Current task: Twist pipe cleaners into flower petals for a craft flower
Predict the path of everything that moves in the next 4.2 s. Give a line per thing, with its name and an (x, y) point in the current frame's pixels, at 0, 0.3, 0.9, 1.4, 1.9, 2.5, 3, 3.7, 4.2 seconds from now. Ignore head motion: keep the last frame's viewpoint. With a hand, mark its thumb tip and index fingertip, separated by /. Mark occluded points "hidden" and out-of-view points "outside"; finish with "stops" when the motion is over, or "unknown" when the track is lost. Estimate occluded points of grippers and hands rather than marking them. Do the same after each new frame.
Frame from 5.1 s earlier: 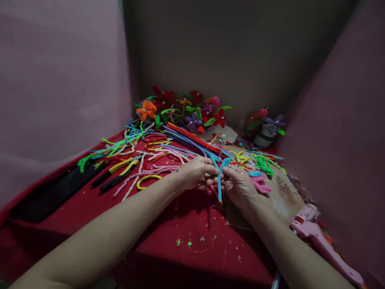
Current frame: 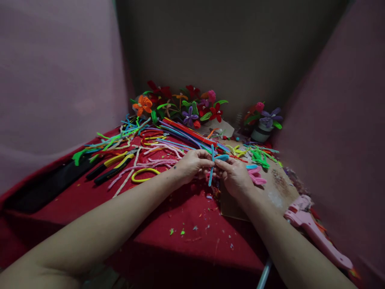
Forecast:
light blue pipe cleaner: (215, 160) (215, 160) (216, 160) (215, 167) (213, 164) (221, 163) (222, 161) (221, 158) (235, 152)
left hand: (217, 166)/(212, 162) (217, 169)/(214, 169) (213, 165)/(213, 161) (214, 164)/(215, 168) (215, 163)/(209, 167) (213, 166)/(212, 168) (217, 163)/(214, 167) (217, 166)/(210, 171) (216, 158)/(209, 162)
right hand: (214, 160)/(216, 161) (215, 161)/(216, 162) (213, 162)/(215, 164) (215, 165)/(219, 167) (214, 163)/(213, 164) (217, 166)/(218, 168) (218, 163)/(220, 166) (224, 151)/(222, 163) (209, 170)/(202, 172)

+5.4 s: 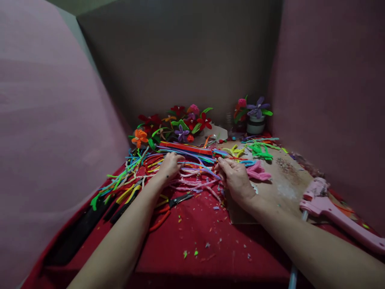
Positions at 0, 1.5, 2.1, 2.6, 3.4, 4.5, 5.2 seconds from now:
light blue pipe cleaner: (196, 165) (199, 168) (190, 157) (220, 160) (216, 164) (219, 161) (226, 158)
pale pink pipe cleaner: hidden hidden hidden (140, 202) hidden (88, 251) (151, 168)
left hand: (181, 163)/(184, 163) (194, 162)/(196, 163) (202, 164)/(208, 159) (214, 170)/(213, 178) (208, 166)/(209, 168) (213, 169)/(210, 172) (198, 112)/(194, 116)
right hand: (219, 158)/(216, 170) (207, 178)/(204, 173) (206, 167)/(200, 168) (216, 158)/(214, 161) (217, 157)/(215, 163) (222, 155)/(222, 160) (226, 153)/(227, 158)

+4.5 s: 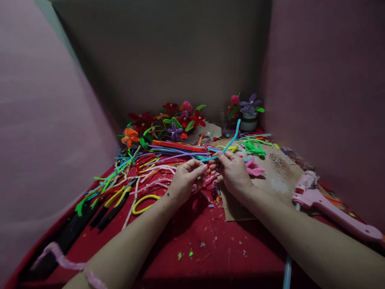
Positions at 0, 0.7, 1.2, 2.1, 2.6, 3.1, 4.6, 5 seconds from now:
light blue pipe cleaner: (213, 158) (220, 154) (215, 159) (203, 164) (202, 165) (195, 162) (188, 159) (188, 160)
pale pink pipe cleaner: (67, 263) (142, 169) (123, 179) (82, 202) stops
left hand: (206, 166)/(204, 169) (190, 108)/(186, 112) unknown
right hand: (215, 151)/(215, 157) (219, 150)/(221, 154) (216, 152)/(217, 155) (205, 162)/(207, 164) (199, 177)/(200, 184) (200, 185)/(196, 189) (200, 171)/(199, 171) (196, 175)/(199, 177)

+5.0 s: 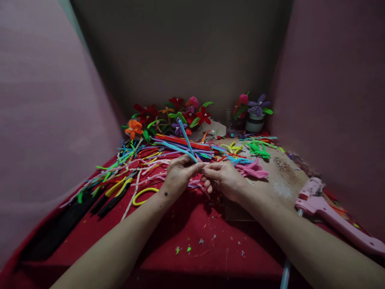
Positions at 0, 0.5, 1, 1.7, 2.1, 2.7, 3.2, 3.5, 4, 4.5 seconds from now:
light blue pipe cleaner: (192, 156) (190, 160) (195, 163) (198, 160) (202, 163) (207, 165) (194, 175) (202, 165) stops
left hand: (206, 164)/(199, 171) (198, 156)/(186, 165) (203, 160)/(194, 169) (207, 164)/(201, 168) (206, 162)/(203, 169) (202, 170)/(204, 171) (201, 174)/(187, 178) (203, 166)/(205, 163) (203, 170)/(200, 176) (203, 165)/(197, 171)
right hand: (200, 172)/(202, 175) (197, 175)/(200, 183) (198, 176)/(201, 183) (203, 174)/(204, 178) (205, 170)/(206, 174) (207, 174)/(209, 177) (205, 177)/(205, 185) (206, 168)/(208, 173) (203, 175)/(205, 179) (203, 169)/(203, 173)

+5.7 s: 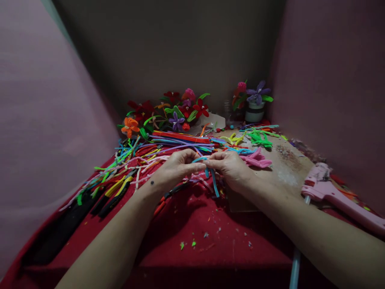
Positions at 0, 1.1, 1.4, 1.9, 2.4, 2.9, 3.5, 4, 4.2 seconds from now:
left hand: (207, 165)/(202, 165) (204, 172)/(203, 164) (206, 168)/(204, 164) (206, 164)/(200, 166) (207, 159)/(202, 163) (213, 163)/(209, 174) (220, 171)/(210, 166) (220, 178)/(219, 174) (216, 166)/(216, 170)
right hand: (200, 164)/(206, 167) (202, 162)/(202, 165) (204, 158)/(205, 163) (209, 155)/(210, 159) (206, 159)/(210, 167) (208, 159)/(210, 163) (208, 154)/(210, 158) (210, 151)/(214, 155) (210, 150)/(213, 155)

